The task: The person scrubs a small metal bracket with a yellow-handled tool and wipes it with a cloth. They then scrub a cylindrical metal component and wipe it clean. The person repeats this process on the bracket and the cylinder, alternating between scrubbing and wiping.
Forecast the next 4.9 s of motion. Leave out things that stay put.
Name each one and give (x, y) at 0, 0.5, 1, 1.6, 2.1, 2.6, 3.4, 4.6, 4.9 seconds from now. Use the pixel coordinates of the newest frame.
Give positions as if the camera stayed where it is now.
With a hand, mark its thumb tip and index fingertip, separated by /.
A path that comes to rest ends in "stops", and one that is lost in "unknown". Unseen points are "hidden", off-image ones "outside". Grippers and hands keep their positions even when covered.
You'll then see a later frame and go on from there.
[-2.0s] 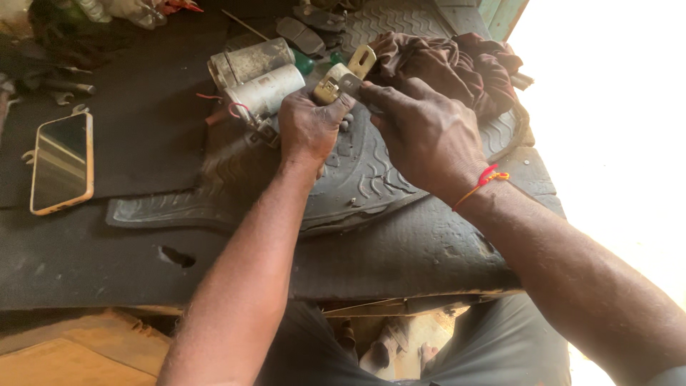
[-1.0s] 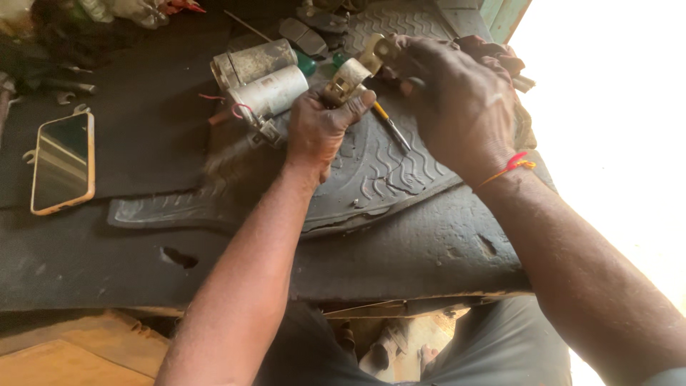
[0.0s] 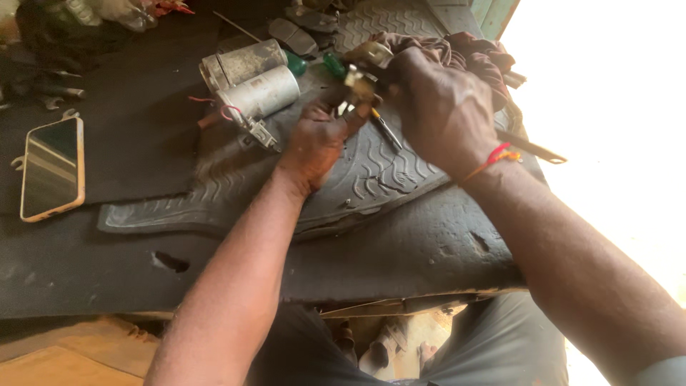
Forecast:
metal clamp bracket: (360, 79) (354, 79) (349, 93) (344, 88) (343, 91) (328, 82) (333, 93) (325, 90) (322, 87)
hacksaw blade: (504, 136) (525, 144) (509, 147) (492, 139) (506, 147) (500, 171) (491, 146) (493, 150) (496, 155)
left hand: (365, 105)/(371, 94) (356, 98)/(359, 97) (347, 89)/(328, 102) (336, 83)/(330, 92) (335, 83)/(329, 94) (311, 71)/(318, 84) (352, 94)/(327, 104) (322, 71)/(302, 71) (306, 74)/(305, 81)
right hand: (392, 82)/(401, 76) (410, 83)/(407, 68) (399, 99)/(382, 80) (379, 92)/(365, 77) (393, 99)/(371, 83) (392, 136)/(360, 110) (383, 116)/(371, 95) (379, 115)/(377, 100) (384, 104)/(380, 83)

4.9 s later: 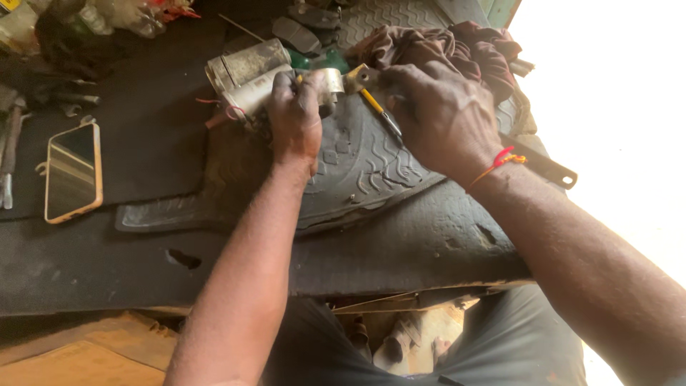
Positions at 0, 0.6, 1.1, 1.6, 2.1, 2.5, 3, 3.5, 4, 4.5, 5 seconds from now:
metal clamp bracket: (331, 83) (345, 75) (342, 81) (347, 82) (345, 80) (348, 82) (337, 72) (336, 76) (340, 80) (343, 80) (346, 77)
hacksaw blade: (509, 147) (529, 173) (366, 86) (366, 92) (366, 91) (366, 81) (355, 96) (501, 148) (498, 143) (500, 145) (505, 142)
left hand: (315, 71)/(314, 78) (328, 87)/(332, 75) (328, 88)/(333, 70) (336, 90)/(330, 68) (332, 91)/(327, 65) (331, 92)/(328, 66) (326, 83)/(329, 65) (319, 65)/(337, 62) (320, 66)/(333, 59) (322, 65)/(342, 67) (331, 68)/(347, 60)
right hand: (392, 98)/(388, 77) (384, 100)/(384, 88) (384, 102)/(384, 93) (382, 101)/(387, 94) (385, 100)/(383, 87) (386, 96)/(382, 88) (377, 110)/(381, 101) (377, 104)/(366, 82) (374, 104)/(363, 85) (375, 95)/(364, 85) (381, 98)/(373, 76)

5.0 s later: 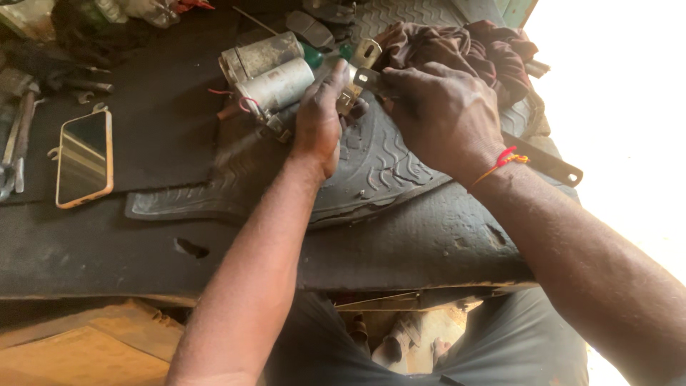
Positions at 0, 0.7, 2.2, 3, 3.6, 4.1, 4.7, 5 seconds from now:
metal clamp bracket: (354, 77) (363, 87) (350, 97) (350, 93) (359, 77) (365, 76) (368, 85) (362, 79)
hacksaw blade: (511, 144) (522, 141) (539, 156) (542, 153) (538, 150) (515, 116) (503, 131) (523, 123)
left hand: (338, 68)/(354, 60) (385, 108)/(375, 85) (348, 94)/(335, 101) (361, 94)/(348, 101) (348, 81)/(360, 88) (353, 98)/(366, 97) (367, 93)/(375, 98) (355, 74)/(357, 81)
right hand: (388, 97)/(380, 76) (400, 86)/(386, 72) (399, 84)/(388, 63) (414, 95)/(412, 71) (425, 87)/(418, 63) (407, 79)/(399, 72) (398, 89)/(404, 80) (413, 59)/(411, 53)

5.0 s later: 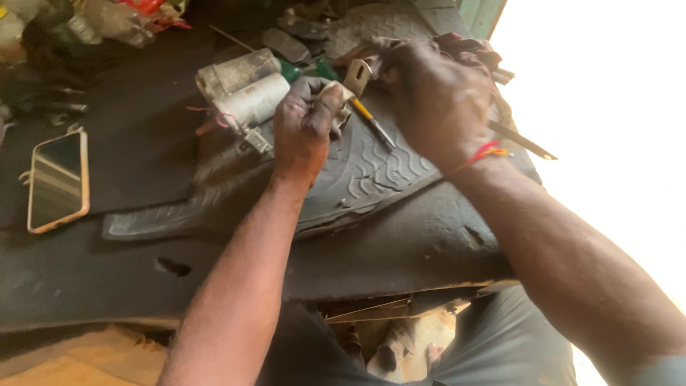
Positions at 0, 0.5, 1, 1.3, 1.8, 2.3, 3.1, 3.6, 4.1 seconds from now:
metal clamp bracket: (345, 91) (339, 111) (335, 111) (334, 112) (324, 102) (334, 112) (334, 127) stops
hacksaw blade: (502, 130) (484, 145) (493, 143) (495, 142) (485, 145) (494, 141) (503, 115) (479, 132) (483, 133)
left hand: (338, 87)/(340, 93) (340, 90)/(336, 106) (321, 89)/(326, 110) (321, 93)/(330, 107) (305, 83)/(315, 101) (324, 89)/(328, 111) (351, 107)/(330, 108) (348, 105)/(330, 103) (346, 101)/(328, 101)
right hand: (394, 71)/(391, 65) (373, 115)/(363, 104) (382, 115)/(367, 101) (384, 121)/(362, 112) (381, 125)/(356, 117) (390, 117)/(361, 111) (392, 115)/(374, 107) (378, 144)/(372, 136) (372, 148)/(370, 143)

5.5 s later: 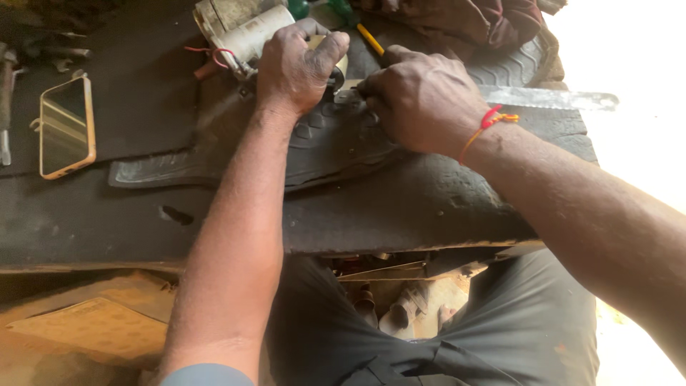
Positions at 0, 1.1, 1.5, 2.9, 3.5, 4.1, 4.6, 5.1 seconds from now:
hacksaw blade: (488, 94) (485, 81) (474, 88) (484, 88) (480, 92) (489, 80) (502, 70) (486, 73)
right hand: (369, 100)/(363, 90) (381, 76)/(375, 68) (378, 83)/(376, 77) (383, 84)/(378, 73) (369, 91)/(368, 84) (372, 88)/(371, 86) (387, 87)/(379, 81) (377, 85)/(373, 79)

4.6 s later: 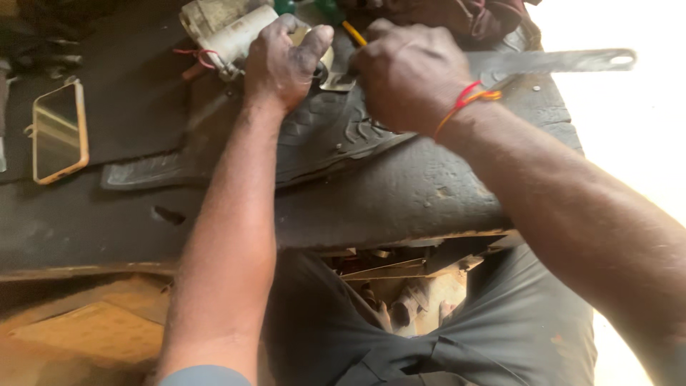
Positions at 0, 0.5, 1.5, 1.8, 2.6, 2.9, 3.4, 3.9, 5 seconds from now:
metal clamp bracket: (326, 62) (322, 62) (313, 40) (297, 16) (320, 32) (335, 47) (337, 51) (338, 37) (314, 39)
hacksaw blade: (488, 63) (472, 67) (486, 87) (380, 108) stops
brown cloth: (456, 16) (456, 16) (456, 16) (456, 16) outside outside outside outside outside
left hand: (328, 31)/(304, 40) (327, 28)/(307, 35) (299, 14)/(296, 31) outside/(285, 4) (307, 3)/(302, 49) (330, 15)/(315, 51) (335, 16)/(324, 48) (318, 10)/(329, 40) outside/(308, 36)
right hand: (370, 83)/(362, 77) (360, 81)/(356, 75) (342, 86)/(336, 74) (366, 24)/(380, 13) (336, 27)/(336, 20) (345, 29)/(349, 13) (350, 29)/(345, 16) outside (331, 84)/outside

